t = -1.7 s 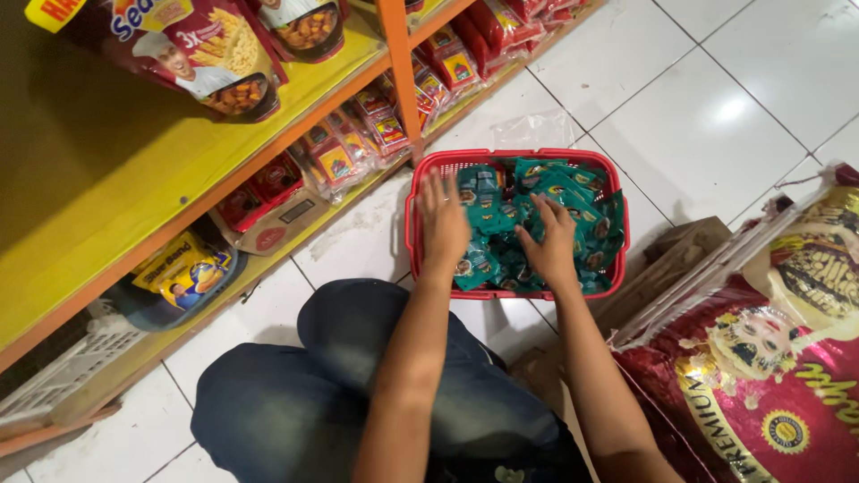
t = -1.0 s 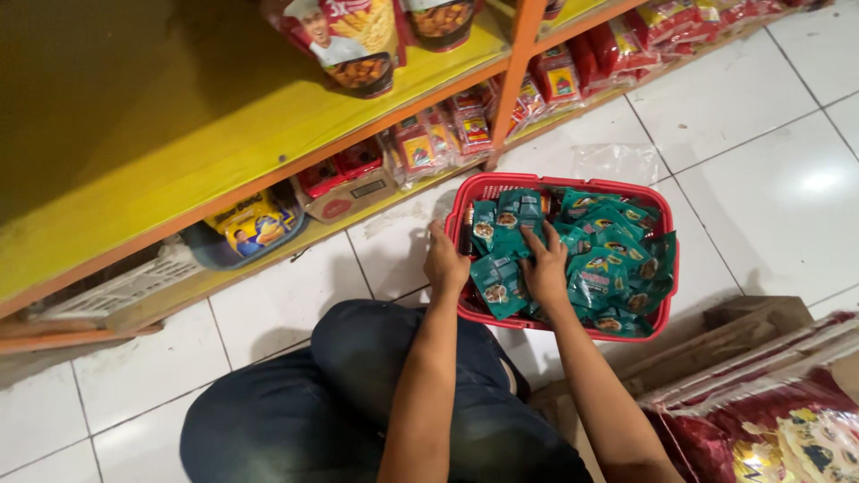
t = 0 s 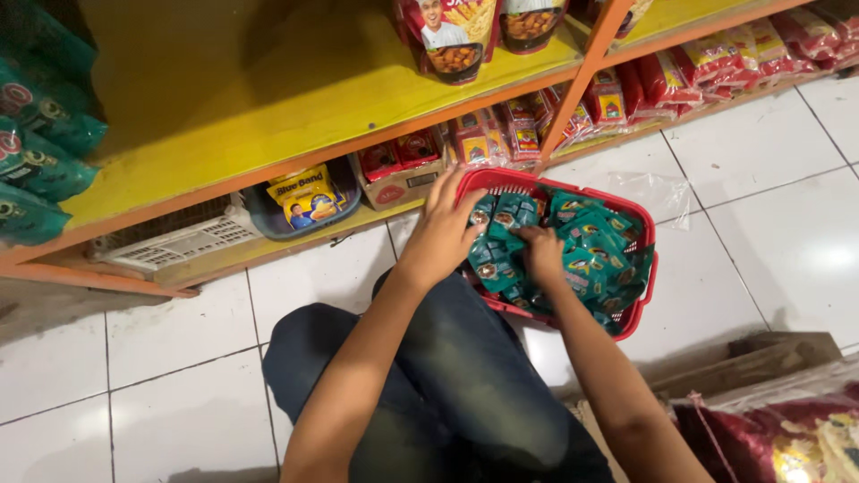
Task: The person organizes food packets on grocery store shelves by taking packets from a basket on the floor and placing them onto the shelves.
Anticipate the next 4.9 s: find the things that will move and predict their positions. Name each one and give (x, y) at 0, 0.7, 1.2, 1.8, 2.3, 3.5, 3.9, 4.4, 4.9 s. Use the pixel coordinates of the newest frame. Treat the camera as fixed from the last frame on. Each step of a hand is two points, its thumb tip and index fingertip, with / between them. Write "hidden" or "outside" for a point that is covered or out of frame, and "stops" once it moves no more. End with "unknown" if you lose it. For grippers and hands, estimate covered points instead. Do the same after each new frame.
small teal Bango pouch: (580, 268) (556, 264) (449, 159) (347, 166) (346, 132) (135, 157) (137, 127) (112, 82) (110, 79)
left hand: (483, 227)/(482, 191) (492, 208)/(485, 180) (423, 170)/(435, 163) (296, 137)/(310, 145) (303, 161)/(320, 162) (87, 195)/(65, 164) (163, 195)/(92, 161) (172, 190)/(118, 148) (145, 168)/(100, 136)
right hand: (528, 247)/(512, 228) (548, 224)/(548, 215) (457, 138)/(458, 117) (347, 173)/(352, 188) (365, 161)/(355, 164) (134, 146)/(146, 144) (146, 153)/(153, 137) (130, 108)/(136, 91) (131, 109)/(144, 87)

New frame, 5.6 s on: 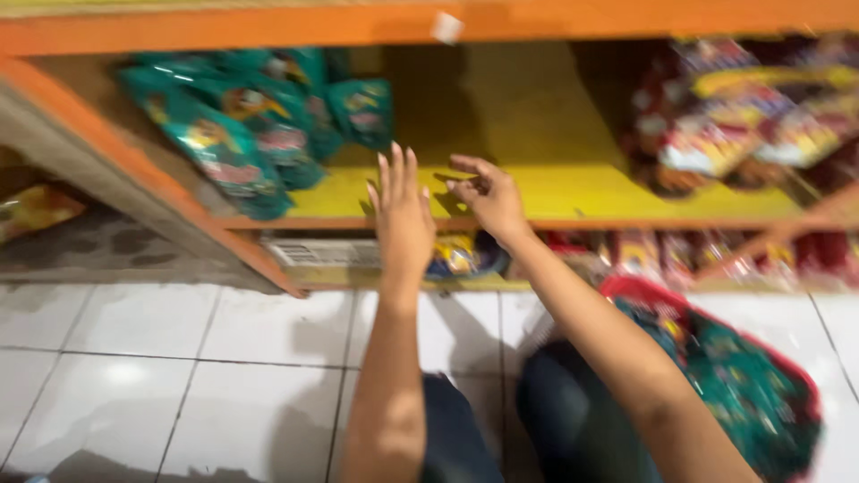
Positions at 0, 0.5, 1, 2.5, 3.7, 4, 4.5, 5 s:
small teal Bango pouch: hidden (721, 424) (721, 424) (611, 315) (387, 173) (366, 156) (353, 130) (343, 132)
left hand: (424, 186)/(408, 147) (685, 335)/(685, 308) (641, 336)/(644, 327) (612, 277)/(602, 272) (374, 224)/(362, 191) (374, 208)/(359, 171) (373, 216)/(360, 175) (401, 211)/(392, 165)
right hand: (452, 188)/(455, 162) (736, 375)/(747, 355) (665, 366)/(668, 350) (625, 292)/(620, 285) (404, 161)/(413, 172) (376, 180)/(393, 159) (363, 157)/(380, 140) (408, 183)/(419, 156)

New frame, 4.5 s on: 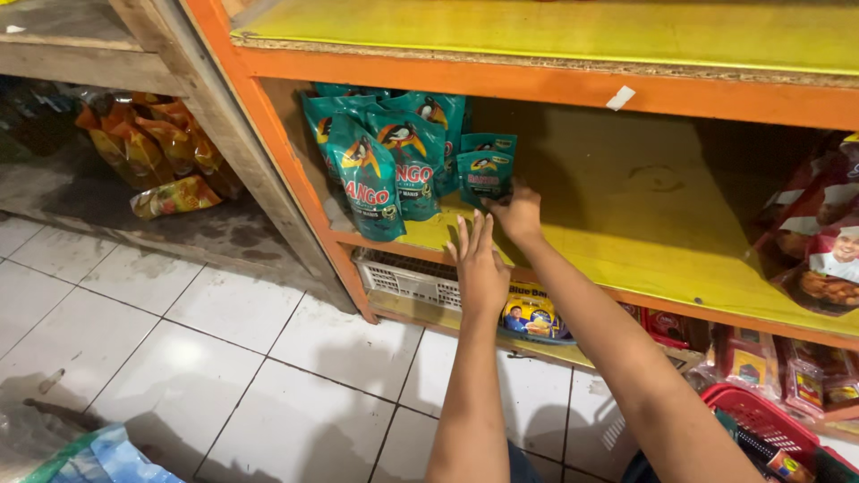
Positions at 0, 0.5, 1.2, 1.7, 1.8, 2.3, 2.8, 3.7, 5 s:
small teal Bango pouch: (485, 177) (474, 162) stops
small teal Bango pouch: hidden hidden hidden outside outside outside (699, 370) (473, 186) hidden
left hand: (491, 255)/(489, 216) (522, 255)/(525, 212) outside outside outside outside (695, 334)/(687, 333) (446, 233)/(444, 223) (680, 346)/(686, 322)
right hand: (484, 202)/(503, 190) (528, 232)/(543, 210) outside outside outside outside (715, 368)/(709, 372) (472, 211)/(491, 196) (771, 432)/(770, 416)

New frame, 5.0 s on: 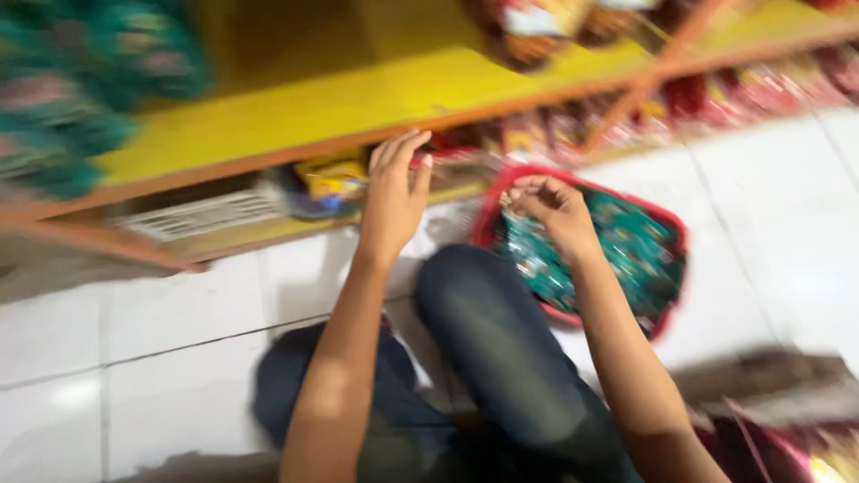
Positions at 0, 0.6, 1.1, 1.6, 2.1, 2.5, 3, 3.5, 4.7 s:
small teal Bango pouch: hidden (618, 260) (616, 265) (545, 223) (369, 179) (186, 99) (143, 75) (135, 64) hidden
left hand: (430, 164)/(426, 138) (594, 236)/(601, 223) (621, 284)/(610, 254) (543, 205)/(530, 204) (351, 156)/(351, 149) (147, 162)/(133, 136) (170, 162)/(130, 132) (187, 162)/(145, 123) (601, 243)/(608, 241)
right hand: (523, 200)/(521, 187) (629, 267)/(635, 249) (631, 255)/(639, 251) (566, 209)/(567, 218) (382, 180)/(387, 181) (203, 98)/(218, 102) (165, 113)/(187, 94) (163, 103)/(188, 80) (622, 279)/(639, 267)

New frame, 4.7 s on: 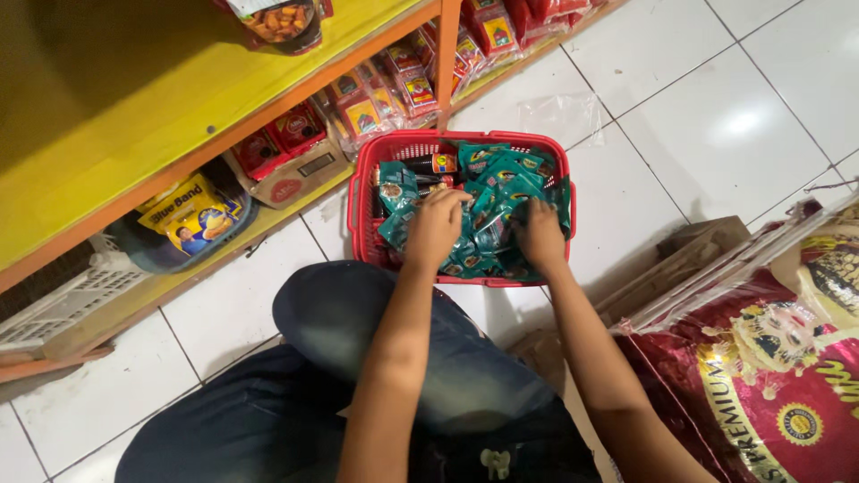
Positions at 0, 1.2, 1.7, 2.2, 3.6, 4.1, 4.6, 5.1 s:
small teal Bango pouch: (507, 215) (264, 256) outside outside outside stops
small teal Bango pouch: hidden hidden hidden hidden hidden (511, 209) (499, 212) (469, 223)
left hand: (459, 205)/(466, 200) (272, 243)/(263, 215) outside outside (139, 215)/(122, 184) (478, 195)/(484, 180) (472, 209)/(470, 193) (456, 241)/(456, 226)
right hand: (516, 223)/(528, 206) (287, 226)/(297, 227) outside/(5, 237) outside (310, 229)/(308, 212) (521, 214)/(521, 201) (508, 217)/(511, 205) (500, 197)/(497, 190)

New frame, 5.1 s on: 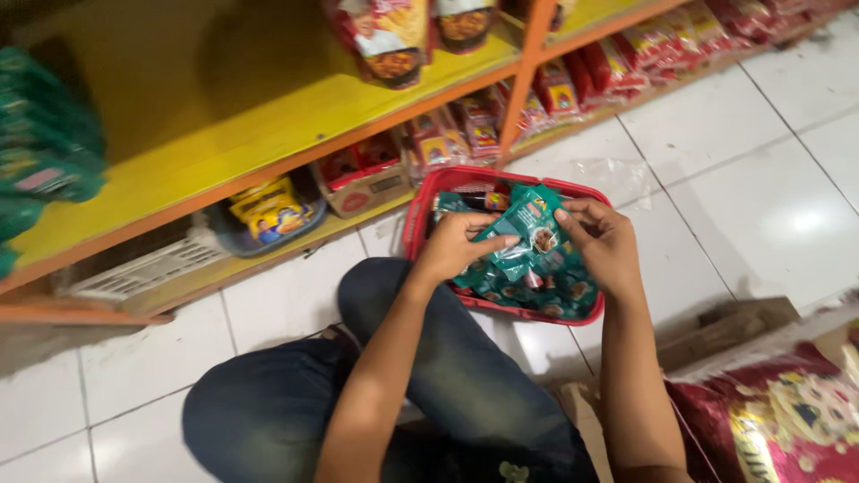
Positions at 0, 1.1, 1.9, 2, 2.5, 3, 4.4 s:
small teal Bango pouch: (526, 233) (238, 249) (72, 212) (19, 200) (25, 181) (27, 169) hidden
left hand: (514, 245)/(514, 234) (192, 213)/(194, 201) outside outside (74, 235)/(24, 214) (75, 214)/(37, 198) (505, 232)/(516, 216)
right hand: (558, 213)/(556, 207) (234, 216)/(235, 201) (80, 198)/(109, 206) (30, 191)/(64, 196) (66, 210)/(90, 191) (68, 199)/(87, 181) (556, 239)/(558, 221)

